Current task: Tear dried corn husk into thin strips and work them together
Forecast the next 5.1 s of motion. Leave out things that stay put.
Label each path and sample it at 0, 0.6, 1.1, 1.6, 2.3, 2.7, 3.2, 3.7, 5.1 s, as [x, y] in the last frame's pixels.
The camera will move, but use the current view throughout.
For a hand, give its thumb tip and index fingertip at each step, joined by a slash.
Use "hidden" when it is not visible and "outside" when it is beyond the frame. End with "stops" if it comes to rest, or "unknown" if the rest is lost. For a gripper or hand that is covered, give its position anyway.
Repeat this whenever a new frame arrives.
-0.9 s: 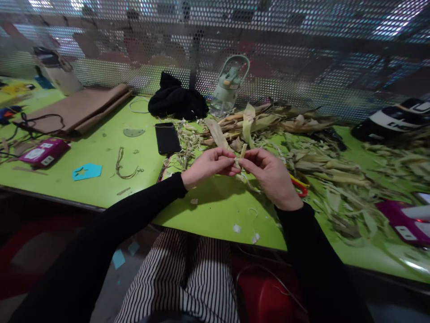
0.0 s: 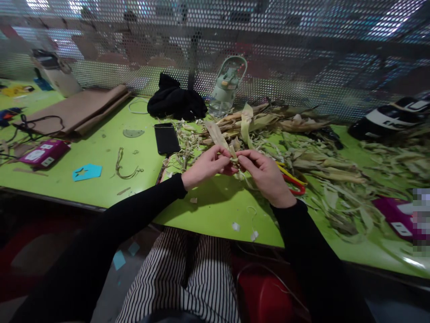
pale corn husk strips worked together: [234, 159] [237, 160] [235, 160] [237, 160] [236, 160] [235, 158] [227, 151] [231, 154] [237, 164]
left hand: [233, 157]/[228, 156] [231, 153]/[227, 156] [231, 159]/[227, 159] [233, 161]/[230, 161] [240, 169]/[232, 162] [237, 159]/[228, 156] [230, 150]/[224, 146] [237, 156]/[229, 151] [239, 174]/[234, 177]
right hand: [236, 157]/[232, 156] [238, 155]/[240, 161] [234, 159]/[233, 155] [239, 157]/[241, 156] [236, 156]/[245, 155] [240, 152]/[242, 155] [220, 170]/[226, 183] [227, 160]/[225, 170] [236, 158]/[238, 166]

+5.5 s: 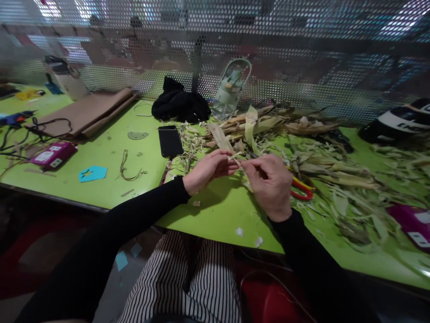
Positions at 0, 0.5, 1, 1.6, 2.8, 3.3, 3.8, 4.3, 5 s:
left hand: [228, 157]/[231, 155] [236, 164]/[245, 158] [237, 163]/[236, 156] [247, 163]/[236, 160] [237, 156]/[238, 157] [237, 163]/[238, 157] [243, 162]/[236, 165] stops
right hand: [243, 160]/[243, 167] [235, 160]/[245, 165] [241, 164]/[243, 163] [242, 161]/[241, 164] [249, 156]/[246, 152] [244, 157]/[246, 158] [242, 159]/[241, 161] [243, 161]/[242, 169] [241, 165]/[247, 180]

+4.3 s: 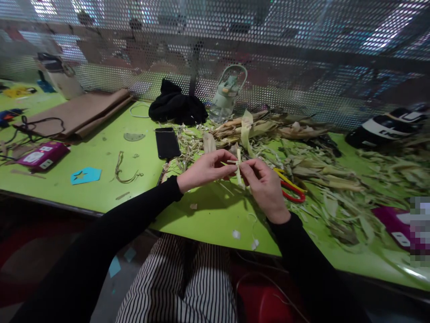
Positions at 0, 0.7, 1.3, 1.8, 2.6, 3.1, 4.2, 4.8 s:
left hand: [240, 166]/[235, 164] [240, 167]/[234, 166] [243, 167]/[235, 167] [245, 170]/[236, 171] [238, 174]/[234, 163] [236, 169]/[227, 176] [238, 167]/[240, 165] [243, 170]/[236, 170]
right hand: [239, 164]/[239, 172] [237, 168]/[243, 183] [249, 165]/[247, 182] [246, 164]/[246, 174] [239, 163]/[239, 165] [232, 168]/[231, 164] [242, 163]/[244, 161] [235, 167]/[234, 178]

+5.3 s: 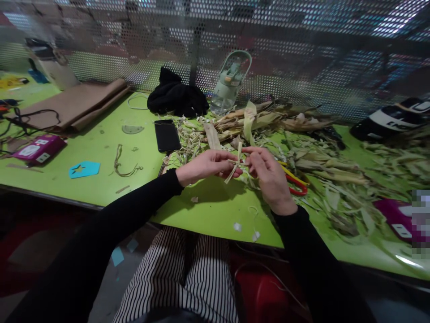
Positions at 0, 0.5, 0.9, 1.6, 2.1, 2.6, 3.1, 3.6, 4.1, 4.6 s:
pale corn husk strips worked together: [237, 162] [241, 169] [243, 167] [236, 158] [238, 162] [239, 160] [244, 151] [256, 154] [245, 159] [237, 161]
left hand: [235, 165]/[239, 164] [244, 173]/[240, 177] [247, 172]/[244, 174] [238, 157]/[237, 162] [244, 159]/[235, 164] [243, 155]/[231, 160] [241, 159]/[234, 159] [217, 178]/[221, 174] [243, 158]/[241, 156] [236, 157]/[233, 158]
right hand: [249, 152]/[241, 154] [242, 159]/[245, 164] [244, 152]/[246, 160] [238, 157]/[238, 158] [237, 159]/[239, 173] [241, 159]/[249, 174] [246, 156]/[246, 155] [247, 155]/[245, 153] [238, 162]/[237, 163] [236, 161]/[237, 168]

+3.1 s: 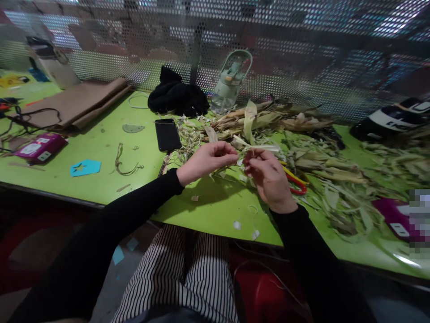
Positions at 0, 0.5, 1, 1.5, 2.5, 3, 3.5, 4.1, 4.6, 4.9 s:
pale corn husk strips worked together: [245, 151] [257, 153] [245, 159] [237, 161] [243, 164] [244, 163] [238, 165] [234, 161] [244, 163] [243, 156]
left hand: [242, 158]/[235, 159] [218, 178]/[221, 174] [243, 158]/[241, 156] [236, 157]/[234, 157] [243, 169]/[236, 164] [248, 168]/[239, 161] [246, 162]/[236, 163] [245, 157]/[229, 162] [246, 160]/[241, 161] [241, 159]/[239, 159]
right hand: [246, 155]/[247, 155] [247, 154]/[246, 152] [239, 162]/[238, 162] [237, 160]/[238, 167] [253, 157]/[246, 157] [254, 158]/[247, 159] [241, 166]/[237, 176] [236, 164]/[233, 170] [246, 164]/[240, 171] [244, 157]/[239, 164]

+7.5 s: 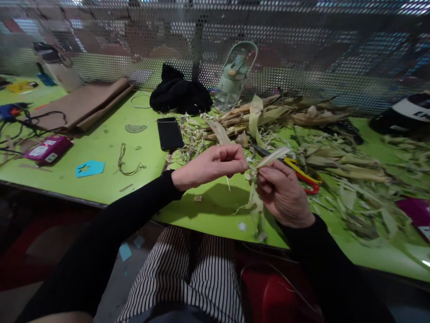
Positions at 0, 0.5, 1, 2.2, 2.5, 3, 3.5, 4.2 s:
pale corn husk strips worked together: [252, 167] [245, 156] [241, 160] [244, 164] [240, 162] [246, 159] [252, 165] [251, 163]
left hand: [257, 166]/[239, 169] [246, 160]/[239, 158] [245, 162]/[238, 159] [239, 173]/[239, 167] [237, 167]/[237, 163] [243, 160]/[243, 160] [261, 162]/[237, 171] [255, 166]/[246, 169]
right hand: [253, 161]/[265, 178] [246, 159]/[247, 164] [244, 159]/[246, 169] [243, 168]/[251, 182] [243, 160]/[248, 175] [248, 154]/[250, 167] [253, 158]/[264, 175] [258, 147]/[260, 164]

